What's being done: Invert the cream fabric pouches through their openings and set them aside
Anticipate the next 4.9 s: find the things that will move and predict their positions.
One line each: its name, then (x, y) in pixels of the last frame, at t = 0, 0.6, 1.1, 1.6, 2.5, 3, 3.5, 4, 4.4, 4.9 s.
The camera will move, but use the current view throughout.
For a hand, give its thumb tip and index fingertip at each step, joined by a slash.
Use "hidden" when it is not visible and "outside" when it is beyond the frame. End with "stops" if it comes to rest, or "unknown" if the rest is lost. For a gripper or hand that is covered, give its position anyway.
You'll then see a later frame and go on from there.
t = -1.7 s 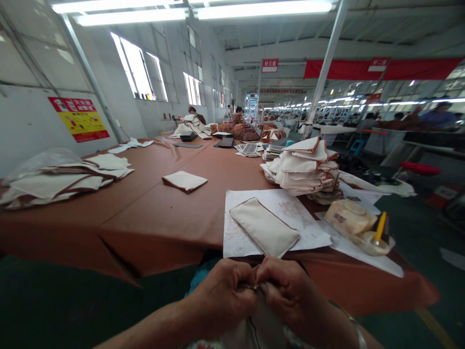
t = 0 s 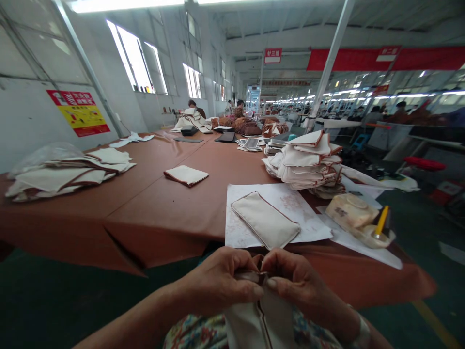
cream fabric pouch with brown trim: (259, 318) (260, 317) (258, 320) (259, 322) (262, 331) (264, 331) stops
left hand: (258, 297)/(256, 290) (251, 283)/(252, 290) (248, 286)/(256, 292) (262, 283)/(254, 293) (253, 297)/(250, 305) (254, 296)/(251, 305) (256, 297)/(253, 298) (241, 292)/(255, 293) (245, 290)/(253, 294) (248, 293)/(251, 298)
right hand: (270, 283)/(266, 278) (265, 283)/(264, 281) (270, 290)/(261, 289) (272, 294)/(262, 299) (266, 294)/(268, 305) (270, 294)/(277, 306) (267, 293)/(266, 306) (264, 291)/(266, 305) (265, 290)/(267, 303) (264, 290)/(268, 302)

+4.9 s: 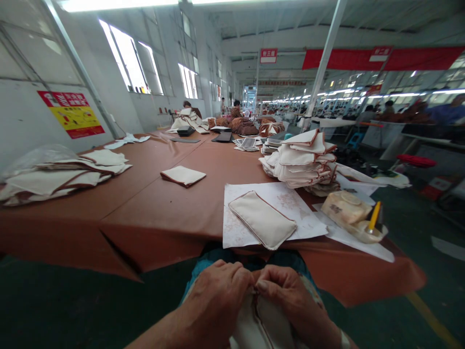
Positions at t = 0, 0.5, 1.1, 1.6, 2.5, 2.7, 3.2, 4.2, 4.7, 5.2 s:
cream fabric pouch with brown trim: (262, 325) (262, 325) (261, 327) (257, 329) (263, 334) (266, 336) (265, 336) (266, 337) stops
left hand: (244, 289)/(247, 294) (242, 288)/(246, 297) (242, 292)/(244, 302) (254, 286)/(237, 305) (256, 301)/(242, 316) (263, 300)/(244, 317) (254, 307)/(244, 319) (260, 299)/(247, 316) (262, 302)/(250, 318) (263, 301)/(250, 319)
right hand: (259, 285)/(264, 297) (258, 285)/(263, 296) (257, 289)/(261, 300) (258, 295)/(258, 305) (260, 300)/(262, 310) (259, 298)/(263, 309) (257, 298)/(260, 311) (261, 294)/(265, 305) stops

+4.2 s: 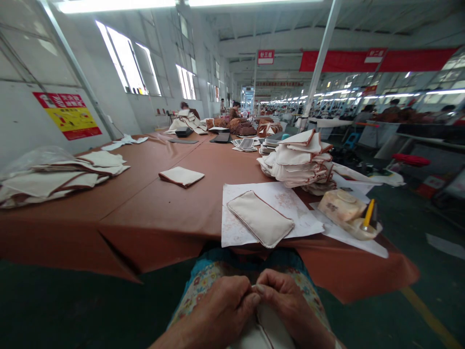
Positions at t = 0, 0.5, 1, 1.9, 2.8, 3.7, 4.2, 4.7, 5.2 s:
cream fabric pouch with brown trim: (263, 330) (265, 330) (266, 330) (268, 327) (263, 313) (259, 321) (260, 302) (237, 287) (229, 270)
left hand: (257, 294)/(245, 310) (259, 296)/(247, 312) (260, 296)/(248, 313) (262, 294)/(250, 311) (264, 277)/(260, 288) (264, 283)/(261, 292) (262, 271)/(256, 284) (236, 260)/(240, 257) (223, 244)/(230, 249)
right hand: (258, 288)/(262, 299) (258, 289)/(262, 302) (259, 291)/(263, 302) (261, 288)/(265, 298) (278, 275)/(274, 273) (275, 287)/(267, 292) (274, 260)/(274, 268) (245, 271)/(252, 270) (231, 255)/(242, 259)

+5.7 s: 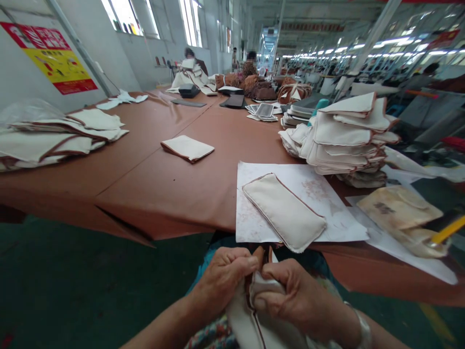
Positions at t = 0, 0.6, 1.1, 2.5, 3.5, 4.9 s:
cream fabric pouch with brown trim: (260, 320) (261, 286) (255, 300) (246, 329) (265, 340) outside
left hand: (255, 264)/(249, 281) (259, 260)/(258, 270) (264, 261)/(258, 268) (254, 276)/(251, 290) (263, 276)/(251, 295) (257, 286)/(263, 289)
right hand: (259, 305)/(275, 305) (258, 277)/(266, 287) (260, 289)/(270, 294) (269, 284)/(261, 288) (274, 281)/(281, 295) (278, 288)/(277, 301)

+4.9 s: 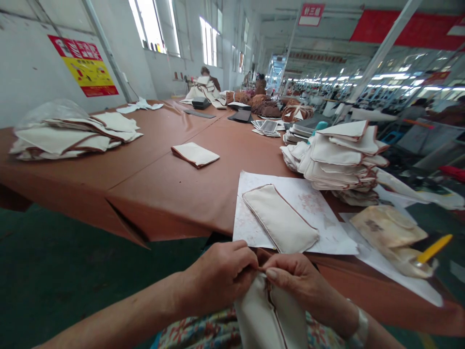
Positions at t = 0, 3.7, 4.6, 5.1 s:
cream fabric pouch with brown trim: (270, 312) (377, 141) stops
cream fabric pouch with brown trim: (280, 219) (280, 216) (311, 319) outside
left hand: (250, 272)/(255, 276) (233, 216)/(230, 216) (265, 254)/(267, 277) (305, 344)/(287, 308)
right hand: (268, 273)/(266, 287) (289, 203)/(290, 200) outside/(390, 329) (317, 322)/(297, 294)

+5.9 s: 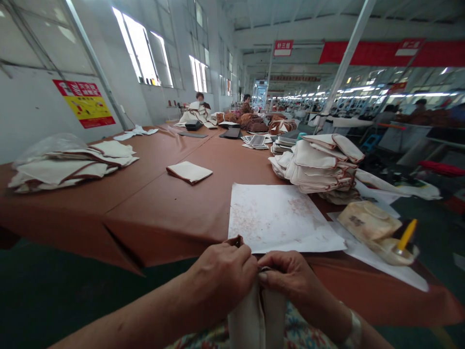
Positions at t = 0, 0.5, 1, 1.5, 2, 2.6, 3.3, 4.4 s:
cream fabric pouch with brown trim: (256, 310) (250, 318) (253, 317) (251, 318) (255, 316) (256, 326) (259, 327) (259, 330)
left hand: (249, 271)/(250, 275) (247, 273)/(249, 280) (255, 281)/(250, 283) (255, 291)/(248, 288) (257, 278)/(252, 293) (255, 298)/(251, 301) (263, 296)/(253, 302) (250, 253)/(248, 301)
right hand: (258, 279)/(254, 277) (266, 290)/(266, 294) (257, 293)/(262, 294) (267, 289)/(260, 276) (270, 272)/(269, 286) (267, 290)/(263, 299) (291, 296)/(276, 283) (270, 294)/(281, 308)

